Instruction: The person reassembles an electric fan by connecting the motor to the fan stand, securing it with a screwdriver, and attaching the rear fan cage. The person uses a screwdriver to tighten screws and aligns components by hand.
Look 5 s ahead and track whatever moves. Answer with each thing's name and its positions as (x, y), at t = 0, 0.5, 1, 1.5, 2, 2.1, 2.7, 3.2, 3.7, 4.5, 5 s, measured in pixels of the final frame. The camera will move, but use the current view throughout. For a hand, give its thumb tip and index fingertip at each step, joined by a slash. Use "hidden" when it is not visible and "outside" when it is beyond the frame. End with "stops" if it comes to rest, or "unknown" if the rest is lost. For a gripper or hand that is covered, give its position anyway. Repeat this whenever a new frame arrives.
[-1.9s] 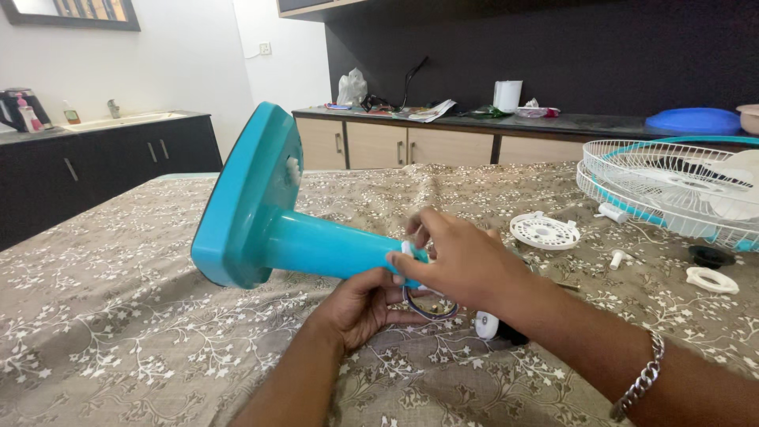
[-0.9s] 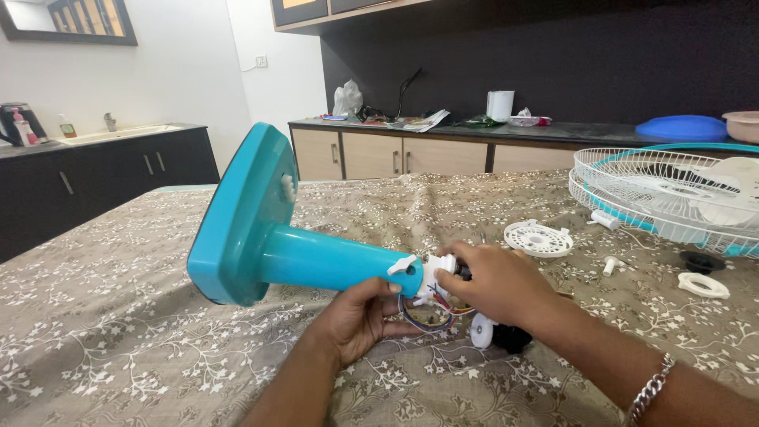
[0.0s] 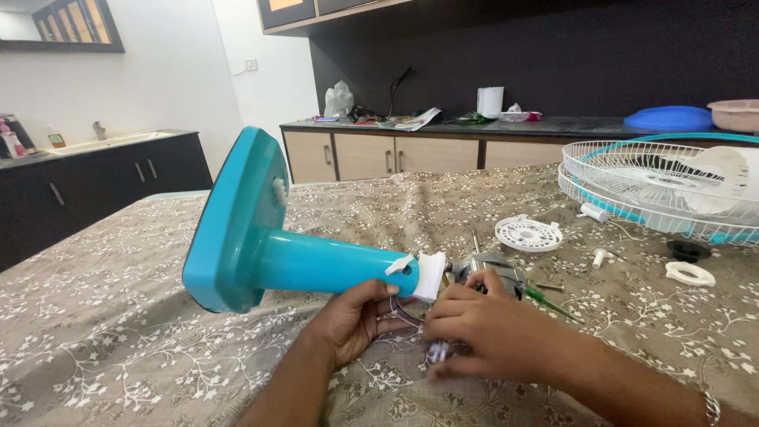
turquoise fan stand: (279, 249) (286, 242) (285, 253) (279, 257) (271, 261) (270, 262) (277, 263) (273, 254) (252, 248) (277, 246) (274, 252)
white plastic neck joint: (429, 275) (429, 275) (429, 275) (412, 290) (417, 283) (417, 283) (425, 289) (422, 278) (420, 258) (416, 270) (412, 276)
left hand: (390, 288)/(400, 281) (387, 289)/(402, 290) (385, 272)/(401, 276) (379, 274)/(391, 275) (368, 271)/(382, 271) (368, 272)/(381, 272) (372, 274)/(389, 269) (380, 275)/(396, 267) (375, 257)/(387, 243) (386, 276)/(395, 270) (382, 276)/(396, 270)
right hand: (430, 383)/(429, 351) (416, 312)/(418, 298) (411, 344)/(416, 301) (423, 299)/(406, 274) (429, 267)/(424, 258) (431, 255)/(431, 244) (424, 278)/(436, 251) (443, 311)/(436, 262) (423, 297)/(426, 235) (406, 306)/(429, 257) (413, 287)/(428, 258)

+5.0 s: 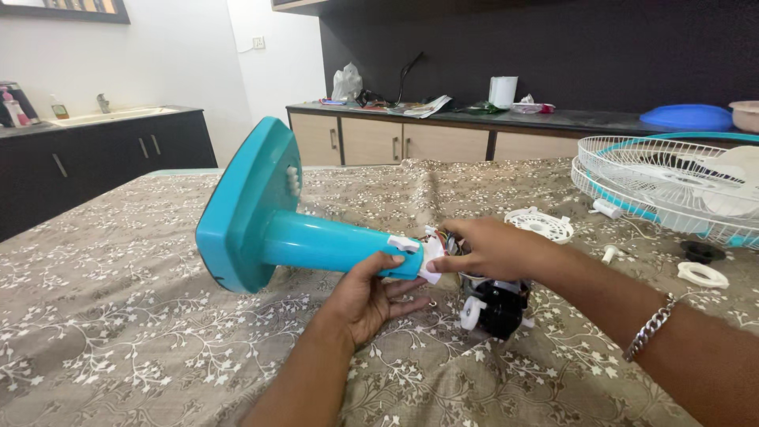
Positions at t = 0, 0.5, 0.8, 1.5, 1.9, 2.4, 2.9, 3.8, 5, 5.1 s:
right hand: (427, 272)/(442, 243) (438, 254)/(435, 225) (449, 242)/(454, 223) (425, 249)/(403, 256) (416, 262)/(405, 249) (415, 213)/(405, 218) (409, 223)/(409, 210) (404, 238)/(397, 212) (414, 258)/(401, 245) (414, 243)/(396, 252)

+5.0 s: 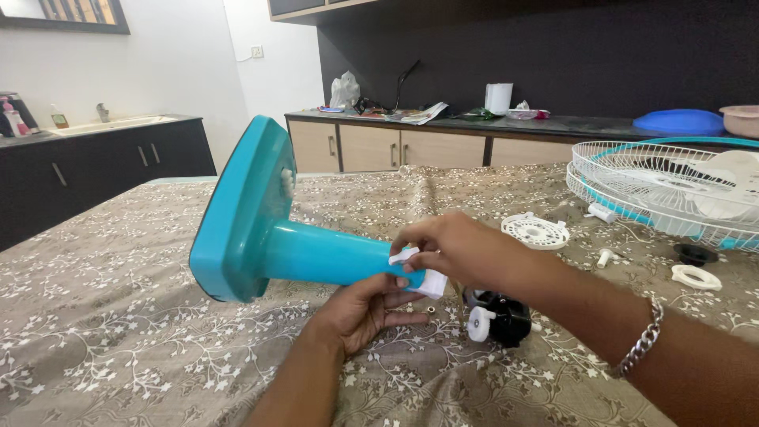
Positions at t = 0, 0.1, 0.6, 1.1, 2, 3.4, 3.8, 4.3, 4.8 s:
white plastic neck joint: (433, 283) (433, 283) (433, 283) (433, 283) (448, 272) (433, 277) stops
left hand: (398, 278)/(411, 267) (400, 282)/(411, 270) (404, 286)/(410, 272) (406, 285)/(415, 277) (400, 265)/(415, 266) (395, 254)/(410, 258) stops
right hand: (411, 267)/(399, 254) (412, 252)/(394, 261) (426, 225)/(434, 217) (461, 245)/(468, 256) (448, 278)/(471, 252) (464, 244)/(469, 239) (536, 212)/(534, 217) (575, 291)/(572, 280) (584, 284)/(586, 282)

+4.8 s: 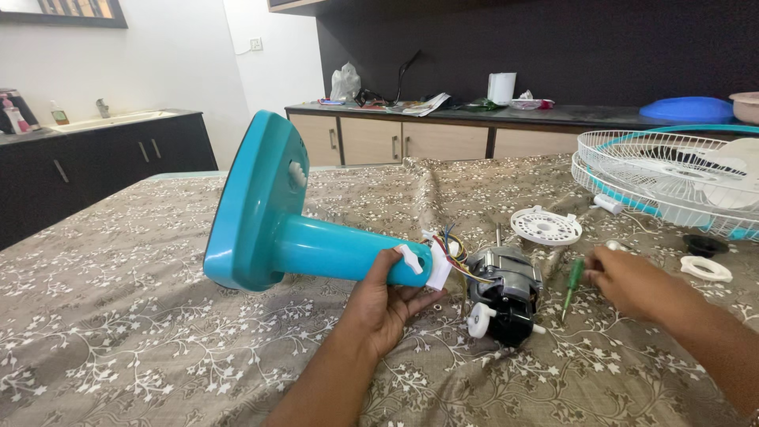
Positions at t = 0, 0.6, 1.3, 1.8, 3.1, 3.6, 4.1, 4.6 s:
turquoise fan stand: (295, 235) (295, 235) (296, 235) (299, 234) (303, 227) (301, 221) (316, 218) (310, 220)
green-handled screwdriver: (572, 286) (554, 293) stops
left hand: (397, 251)/(409, 255) (396, 251)/(411, 254) (397, 252)/(414, 253) (397, 252)/(413, 252) (379, 244)/(406, 246) (371, 241)/(395, 242) (379, 238)/(400, 246) (381, 242)/(396, 246)
right hand: (589, 279)/(590, 276) (506, 233)/(495, 230) (430, 267)/(437, 249) (426, 266)/(433, 238) (407, 265)/(401, 249) (404, 255)/(412, 243) (428, 276)/(399, 237) (420, 274)/(404, 233)

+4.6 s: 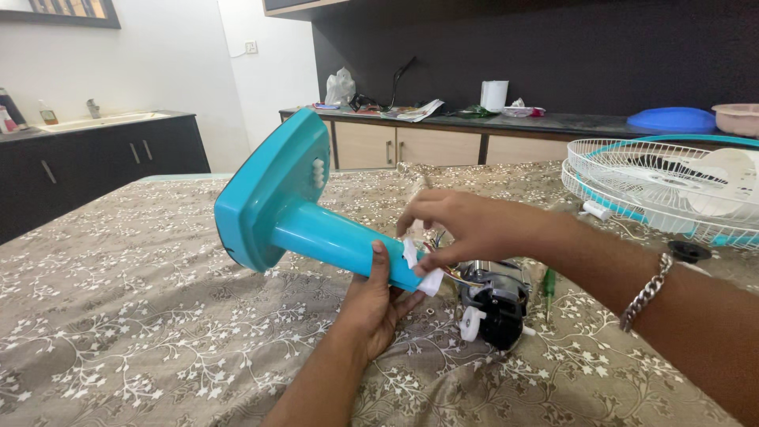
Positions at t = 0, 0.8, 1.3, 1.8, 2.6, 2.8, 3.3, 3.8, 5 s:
right hand: (416, 275)/(399, 234) (404, 254)/(427, 257) (394, 254)/(392, 244) (406, 259)/(426, 256) (408, 279)/(400, 245) (402, 254)/(430, 251) (408, 262)/(396, 239) (406, 259)/(439, 252) (398, 260)/(387, 232)

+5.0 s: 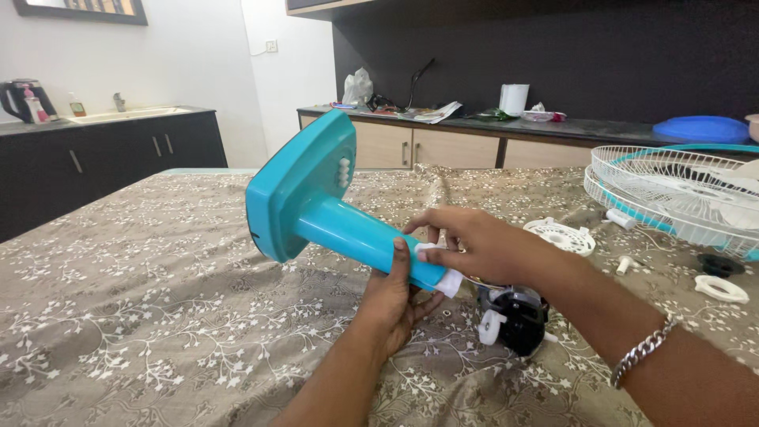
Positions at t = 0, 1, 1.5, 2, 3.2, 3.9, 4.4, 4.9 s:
turquoise fan stand: (326, 216) (328, 214) (327, 214) (325, 216) (330, 215) (330, 215) (334, 208) (299, 231)
black and silver fan motor: (516, 312) (516, 312) (516, 312) (516, 312) (516, 312) (511, 298) (512, 271) (499, 255)
white wing knob: (426, 250) (426, 254) (425, 247) (428, 255) (447, 262) (433, 255) stops
left hand: (398, 240)/(409, 243) (394, 240)/(409, 245) (393, 240)/(410, 247) (392, 241)/(410, 249) (398, 243)/(411, 249) (412, 245)/(412, 250) (405, 245)/(411, 244) (395, 244)/(396, 245)
right hand: (419, 260)/(409, 231) (434, 267)/(417, 243) (436, 276)/(410, 238) (411, 250)/(439, 254) (425, 270)/(426, 247) (507, 229)/(496, 242) (516, 173)/(506, 192) (518, 167)/(503, 190)

